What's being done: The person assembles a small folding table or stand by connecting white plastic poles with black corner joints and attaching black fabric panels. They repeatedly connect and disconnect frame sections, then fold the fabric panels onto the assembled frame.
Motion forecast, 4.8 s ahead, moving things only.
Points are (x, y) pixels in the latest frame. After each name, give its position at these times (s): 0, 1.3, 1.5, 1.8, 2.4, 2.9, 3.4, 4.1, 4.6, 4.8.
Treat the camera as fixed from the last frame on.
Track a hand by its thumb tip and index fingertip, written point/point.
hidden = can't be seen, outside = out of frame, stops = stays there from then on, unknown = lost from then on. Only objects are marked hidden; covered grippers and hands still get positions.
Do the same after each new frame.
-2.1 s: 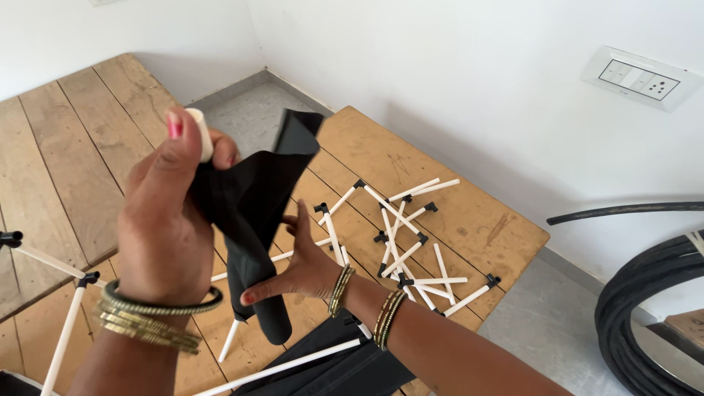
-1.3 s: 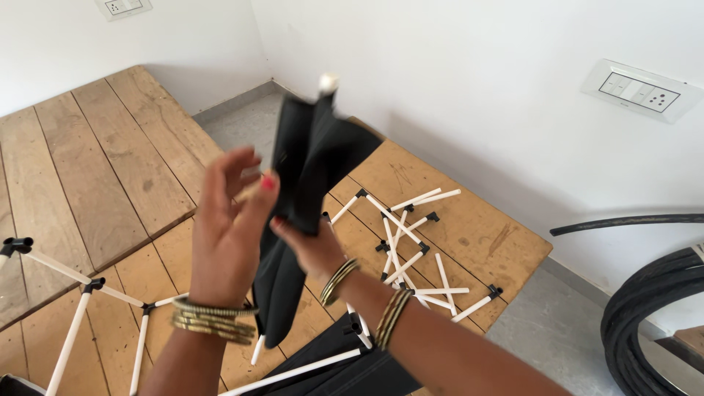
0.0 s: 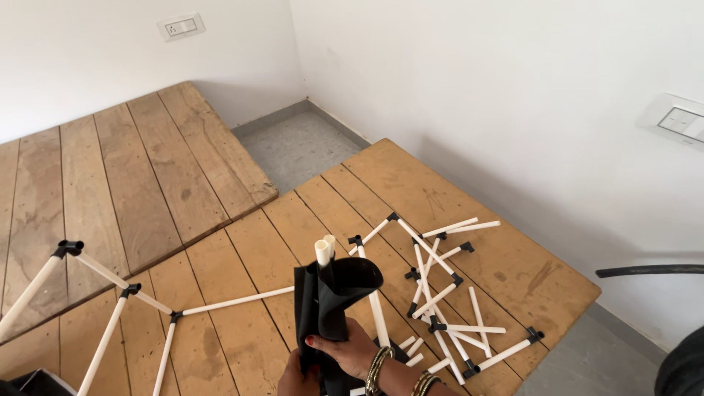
black fabric panel with white poles: (328, 319) (388, 359) (385, 368) outside outside outside stops
left hand: (314, 369)/(305, 349) outside/(326, 387) outside outside outside outside/(269, 389) outside/(222, 386) outside outside outside
right hand: (309, 341)/(315, 338) (361, 368)/(360, 371) (365, 376)/(362, 382) outside outside (313, 368)/(311, 379) (269, 357)/(268, 362) (209, 360)/(206, 368) (182, 364)/(178, 373) (170, 359)/(166, 367)

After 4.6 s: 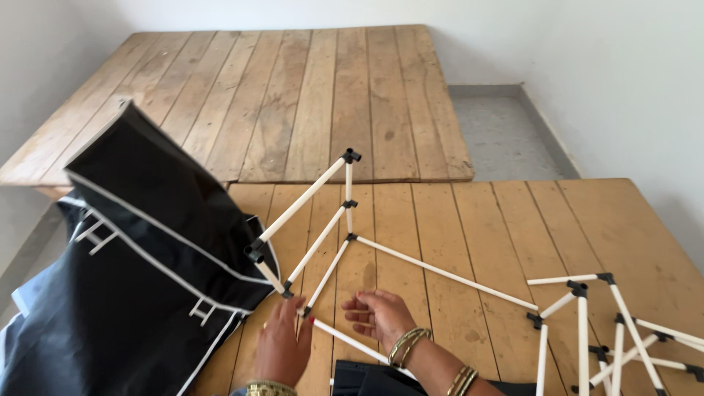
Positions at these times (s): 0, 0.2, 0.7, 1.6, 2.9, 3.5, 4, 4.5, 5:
white pole frame with black joints: (317, 245) (317, 245) (317, 245) (326, 237) (320, 237) (322, 220) (328, 201) (321, 202) (322, 208)
left hand: (309, 317)/(301, 301) (298, 300)/(289, 283) (279, 289)/(263, 279) (288, 279)/(289, 275) (283, 288)/(287, 280) (300, 265)/(299, 269) (321, 238)/(309, 269) (305, 228)/(311, 239) (321, 224)/(305, 249)
right hand: (361, 294)/(355, 298) (359, 285)/(352, 289) (345, 284)/(338, 292) (294, 298)/(303, 299) (289, 302)/(298, 295) (305, 274)/(289, 280) (317, 247)/(309, 256) (297, 259)/(306, 249) (313, 263)/(314, 257)

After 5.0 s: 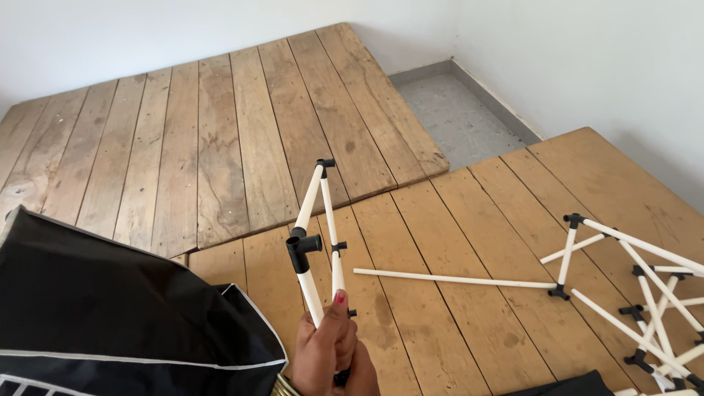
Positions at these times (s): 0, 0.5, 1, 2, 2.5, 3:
white pole frame with black joints: (328, 270) (333, 267) (345, 287) (376, 287) (380, 285) (403, 284)
left hand: (338, 295)/(329, 336) (330, 294)/(353, 325) (366, 276)/(354, 320) (412, 294)/(394, 343) (394, 289)/(412, 331) (437, 293)/(440, 316)
right hand: (330, 333)/(327, 323) (350, 323)/(339, 321) (366, 325)/(359, 369) (399, 333)/(389, 355) (408, 336)/(397, 353) (412, 339)/(407, 368)

